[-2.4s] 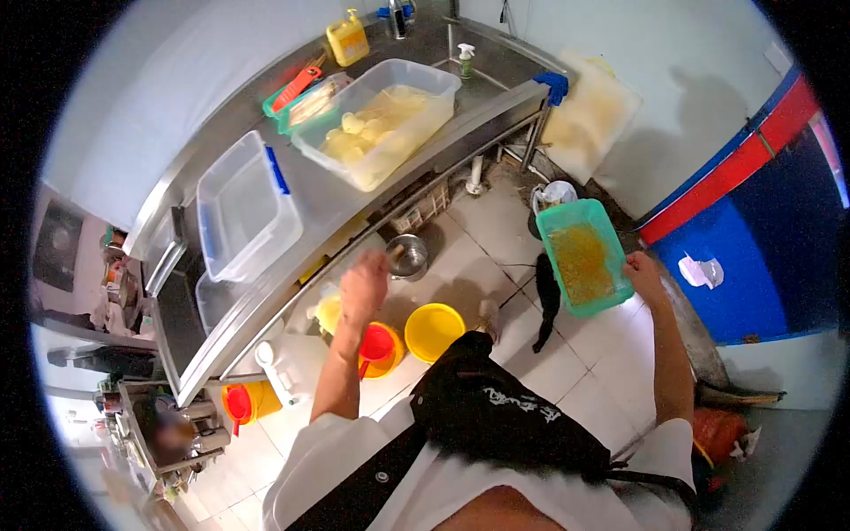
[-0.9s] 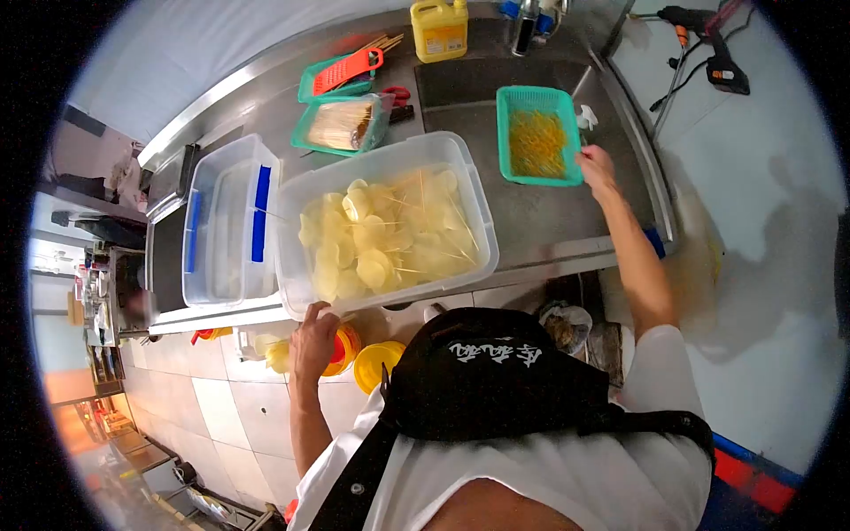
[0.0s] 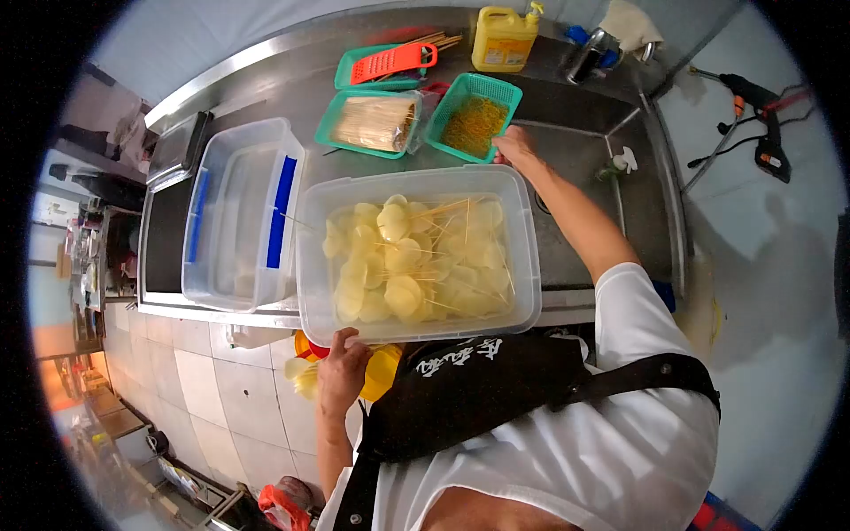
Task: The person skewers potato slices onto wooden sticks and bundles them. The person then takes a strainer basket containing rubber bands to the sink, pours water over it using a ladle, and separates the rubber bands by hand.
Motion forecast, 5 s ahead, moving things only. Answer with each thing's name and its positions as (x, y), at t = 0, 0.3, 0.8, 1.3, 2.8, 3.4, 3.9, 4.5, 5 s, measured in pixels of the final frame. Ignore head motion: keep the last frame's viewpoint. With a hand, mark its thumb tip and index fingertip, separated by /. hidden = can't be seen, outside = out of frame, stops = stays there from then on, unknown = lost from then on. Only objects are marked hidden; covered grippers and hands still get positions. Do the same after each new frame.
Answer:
green strainer basket of rubber bands: (473, 119) (459, 120) (456, 126) (445, 131) stops
bundle of potato slice skewers: (307, 376) (306, 387) (338, 273) (360, 274) (360, 284) (373, 278) (397, 270) (407, 270) (431, 254)
yellow rubber band: hidden hidden hidden hidden (448, 118) (402, 193) (436, 216) (465, 229) (451, 238)
left hand: (367, 353)/(365, 351) (362, 357)/(362, 354) (406, 246)/(408, 244) (416, 247)/(417, 246) (406, 242)/(405, 240) (396, 214)/(399, 213) (428, 219)/(430, 222) (456, 243)/(462, 231) (434, 218)/(439, 223)
right hand: (495, 141)/(498, 143) (481, 143)/(484, 145) (486, 135)/(500, 137) (477, 140)/(493, 150) (445, 112)/(445, 112) (407, 208)/(406, 187) (461, 226)/(441, 184) (463, 239)/(459, 162) (468, 266)/(464, 230)

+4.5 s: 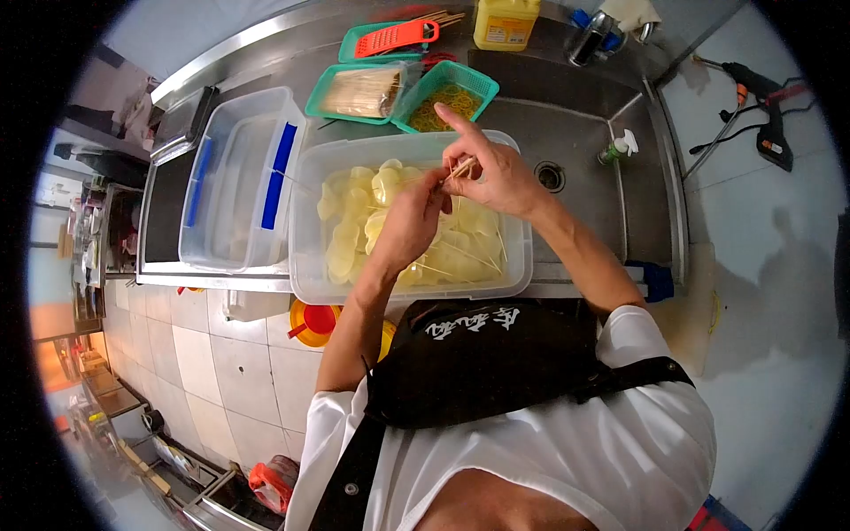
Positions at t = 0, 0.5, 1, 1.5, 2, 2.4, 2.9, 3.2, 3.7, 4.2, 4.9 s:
bundle of potato slice skewers: (390, 216) (415, 203) (412, 211) (427, 199) (394, 203) (364, 219) (422, 206) (402, 200) (386, 213) (384, 204) (396, 167)
yellow rubber band: (449, 177) (432, 181) (457, 190) (439, 185) (432, 197) (455, 181) (450, 178) (450, 172) (448, 181) hidden hidden
left hand: (441, 193)/(447, 182) (420, 167)/(424, 172) (446, 200)/(446, 194) (429, 177)/(433, 171) (431, 182)/(432, 181) (439, 187)/(435, 190) (441, 173)/(443, 177) (434, 178)/(433, 176) (450, 193)/(448, 190) (441, 192)/(439, 141) (447, 187)/(470, 150)
right hand: (448, 188)/(444, 110) (450, 212)/(444, 171) (504, 153)/(473, 143) (466, 193)/(458, 159) (445, 213)/(438, 155) (498, 139)/(473, 126) (481, 163)/(459, 154) (490, 161)/(471, 144) (454, 175)/(447, 174) (459, 184)/(463, 177) (465, 170)/(469, 169)

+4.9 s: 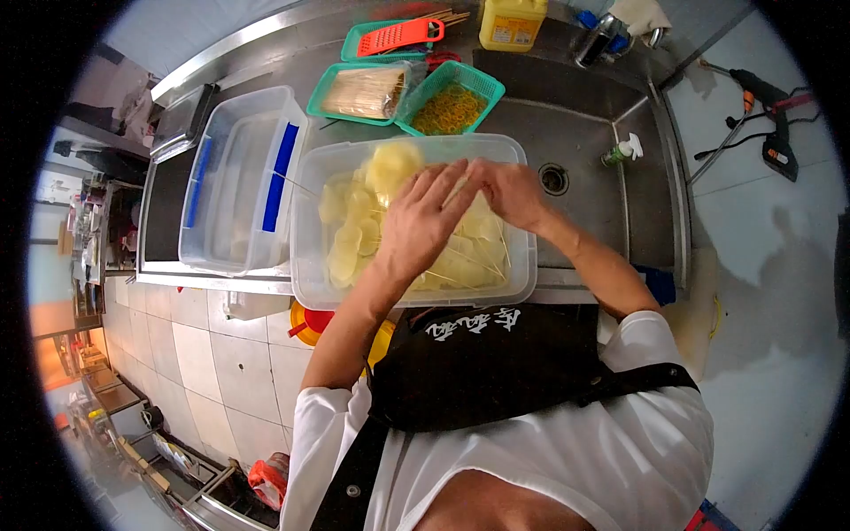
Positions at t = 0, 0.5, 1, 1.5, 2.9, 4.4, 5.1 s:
green strainer basket of rubber bands: (450, 102) (450, 102) (450, 102) (450, 102) (449, 105) (575, 168) (551, 175)
bundle of potato slice skewers: (401, 174) (388, 142) (347, 131) (201, 190) (239, 203) stops
left hand: (454, 196)/(479, 160) (420, 163)/(435, 166) (376, 158)/(392, 158) (216, 207)/(221, 214) (290, 362)/(293, 358) (322, 308)/(323, 308) (314, 343)/(315, 337)
right hand: (471, 178)/(476, 176) (447, 195)/(454, 214) (444, 222)/(455, 233) (441, 189)/(459, 201) (475, 100)/(478, 109) (596, 175)/(597, 181) (572, 176)/(571, 179)

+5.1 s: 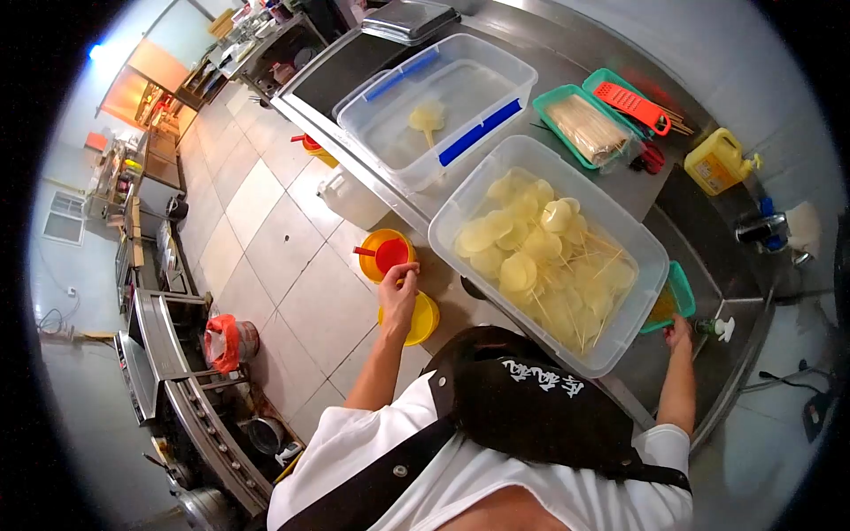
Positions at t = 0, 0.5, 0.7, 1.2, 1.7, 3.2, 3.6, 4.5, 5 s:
green strainer basket of rubber bands: (663, 299) (702, 254) (720, 240) (720, 222) (729, 201) (726, 250) (715, 283) (685, 326) (635, 331)
left hand: (412, 270)/(416, 266) (452, 198)/(458, 188) (613, 206)/(617, 201) (710, 230)/(704, 225) (719, 194)/(713, 193) (710, 243)/(704, 235) (697, 278)/(690, 268) (671, 333)/(664, 321) (638, 354)/(628, 341)
right hand: (675, 312)/(672, 314) (715, 279)/(712, 282) (732, 266)/(731, 269) (736, 249)/(734, 253) (761, 160)/(757, 160) (712, 241)/(713, 231) (720, 292)/(718, 275) (679, 319)/(679, 312) (621, 334)/(620, 327)

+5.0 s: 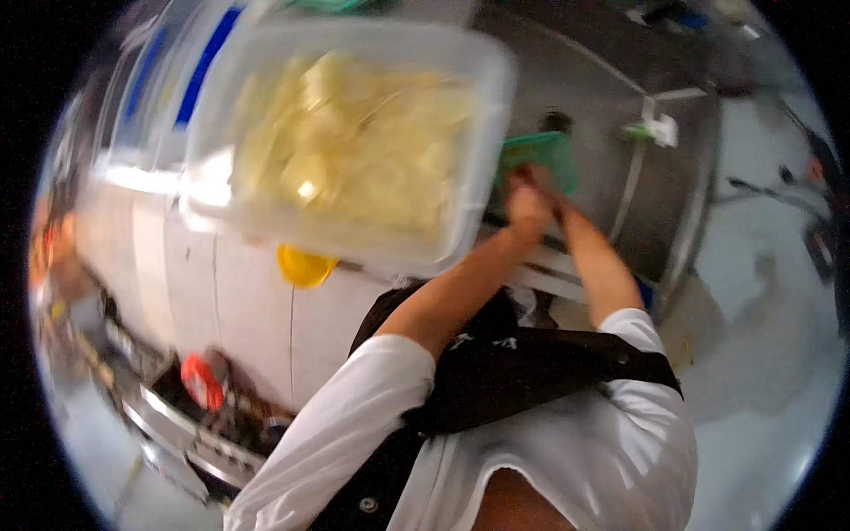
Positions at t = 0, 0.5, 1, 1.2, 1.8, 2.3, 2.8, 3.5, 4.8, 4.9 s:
green strainer basket of rubber bands: (534, 166) hidden hidden hidden hidden hidden hidden (531, 174) (549, 174) (549, 174)
red plastic ladle: hidden (256, 212) (256, 212) (256, 212) (261, 209) (253, 217) (226, 234) (130, 188) (596, 130) (595, 131)
left hand: (546, 196)/(527, 183) (327, 302)/(330, 290) (275, 276)/(278, 277) (264, 256)/(265, 257) (242, 222)/(238, 214) (250, 228)/(247, 230) (234, 254)/(236, 253) (151, 327)/(147, 291) (577, 130)/(580, 119) (577, 135)/(581, 122)
right hand: (516, 176)/(513, 167) (525, 164)/(525, 155) (528, 158)/(530, 149) (529, 158)/(532, 150) (505, 159)/(513, 153) (490, 161)/(498, 156) (493, 178)/(499, 173) (579, 151)/(575, 150) (570, 146)/(558, 142) (552, 149)/(544, 146)

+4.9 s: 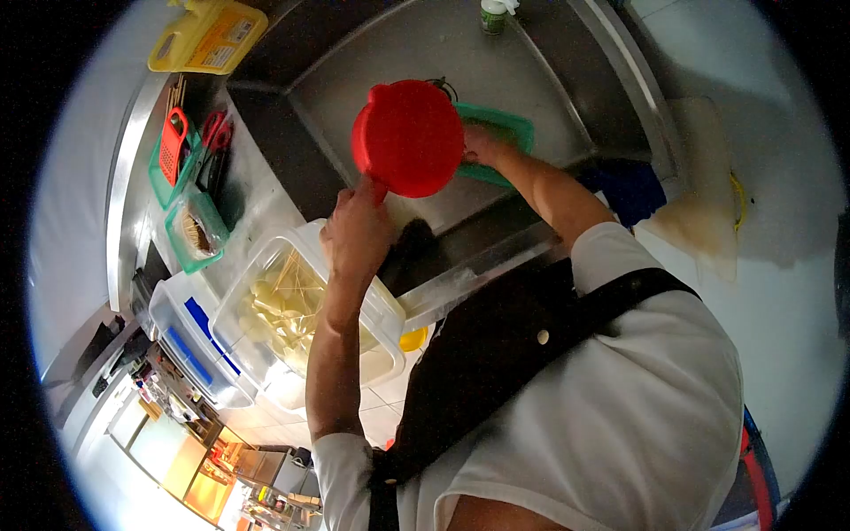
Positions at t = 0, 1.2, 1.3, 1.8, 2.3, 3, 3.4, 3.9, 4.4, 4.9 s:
red plastic ladle: (408, 139) (379, 119) (381, 122) (378, 123) (300, 137) (231, 236) (230, 233) (241, 234) (291, 195) (323, 179)
left hand: (374, 204)/(372, 179) (353, 206)/(338, 165) (358, 205)/(345, 167) (356, 209)/(342, 170) (315, 257)/(295, 222) (283, 327)/(264, 301) (282, 319)/(262, 294) (289, 328)/(270, 304) (319, 306)/(296, 281) (341, 293)/(317, 266)
right hand: (442, 135)/(439, 135) (445, 133)/(428, 122) (445, 133)/(432, 122) (437, 127)/(434, 124) (439, 124)/(439, 119) (167, 5)/(176, 11) (169, 6)/(173, 14) (325, 63)/(335, 74) (451, 142)/(433, 131) (473, 145)/(464, 132)

